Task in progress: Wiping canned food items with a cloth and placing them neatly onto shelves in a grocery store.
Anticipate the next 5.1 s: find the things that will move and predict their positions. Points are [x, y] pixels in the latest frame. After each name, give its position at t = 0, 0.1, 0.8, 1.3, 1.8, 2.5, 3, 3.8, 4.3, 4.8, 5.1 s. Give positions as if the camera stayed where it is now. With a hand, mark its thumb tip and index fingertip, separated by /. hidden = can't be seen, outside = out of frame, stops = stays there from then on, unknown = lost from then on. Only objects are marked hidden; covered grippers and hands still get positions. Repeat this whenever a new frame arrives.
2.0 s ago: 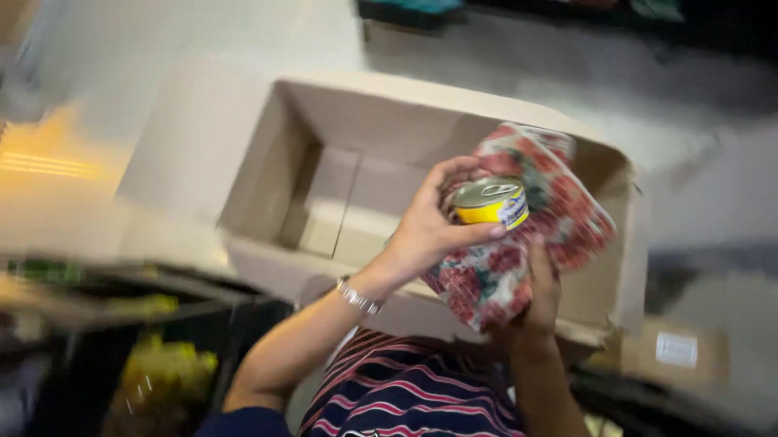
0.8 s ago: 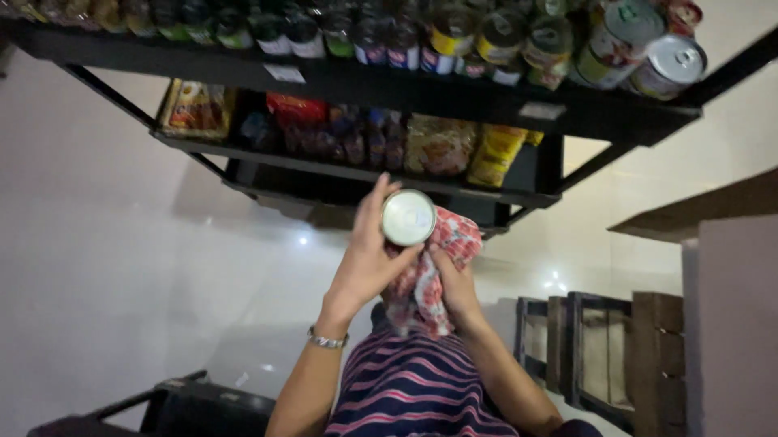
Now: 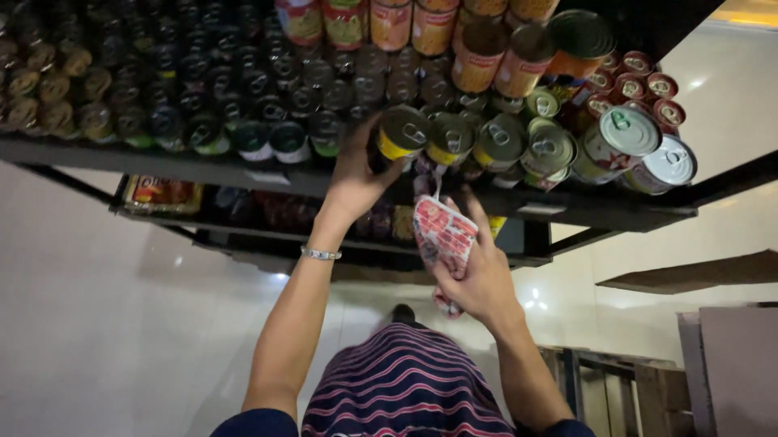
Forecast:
floral cloth: [442, 243] [445, 224] [418, 198] [504, 269] outside outside outside outside outside [619, 433] [495, 396]
short yellow-label can: [400, 132] [405, 132] [409, 124] [415, 121] stops
left hand: [404, 167]/[380, 114] [403, 158]/[378, 99] [405, 152]/[399, 96] [452, 256]/[472, 242] outside outside outside outside outside outside/[636, 435] outside/[481, 398]
right hand: [437, 263]/[437, 218] [440, 242]/[450, 193] [422, 222]/[445, 214] [494, 286]/[509, 268] outside outside outside outside outside outside/[659, 427] [557, 409]/[495, 403]

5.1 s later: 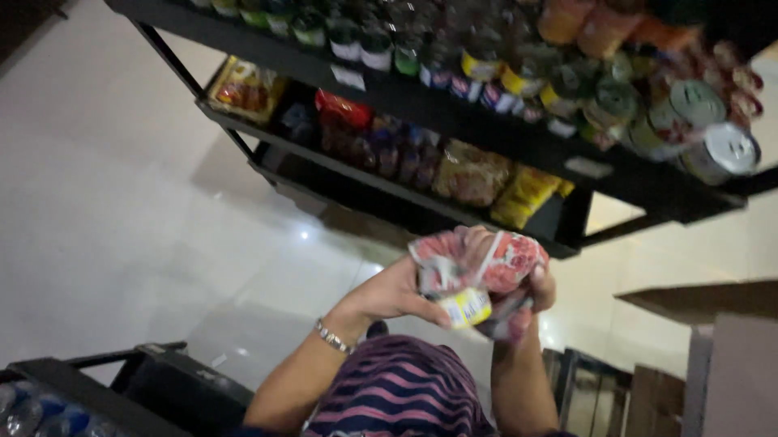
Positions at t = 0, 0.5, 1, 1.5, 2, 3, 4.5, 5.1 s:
floral cloth: [486, 265] [418, 214] [488, 147] [497, 151] [440, 174] [52, 131] outside outside
short yellow-label can: [462, 307] [388, 155] [457, 159] [432, 92] [439, 38] hidden hidden hidden
left hand: [450, 333]/[473, 274] [416, 179]/[382, 131] [461, 173]/[462, 127] [432, 119]/[434, 69] [436, 62]/[427, 0] outside/[35, 116] outside outside
right hand: [537, 283]/[485, 271] [433, 225]/[419, 212] [481, 188]/[509, 157] [534, 142]/[544, 128] [469, 171]/[476, 162] [77, 97]/[75, 89] outside outside

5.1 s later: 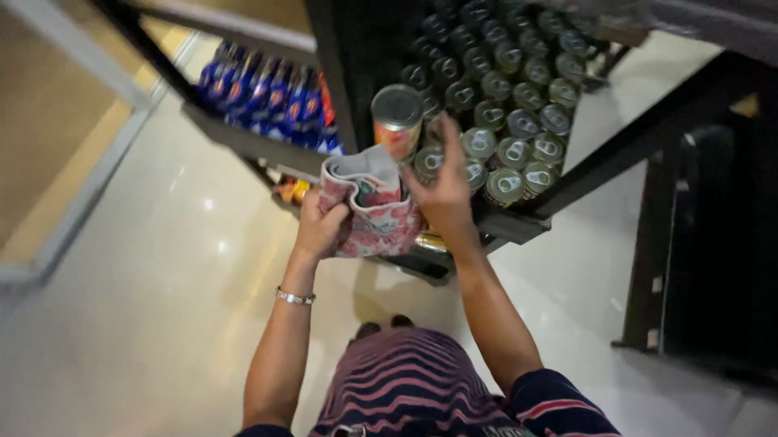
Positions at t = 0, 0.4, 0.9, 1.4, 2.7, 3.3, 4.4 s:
floral cloth: [368, 204] [371, 203] [559, 335] outside outside outside outside
tall orange-label can: [396, 120] [405, 127] [639, 327] outside outside outside outside
left hand: [344, 210]/[346, 205] [361, 201]/[366, 189] [537, 323]/[559, 304] outside outside outside outside
right hand: [406, 163]/[448, 112] [406, 149]/[441, 108] [613, 359]/[682, 308] outside outside outside outside

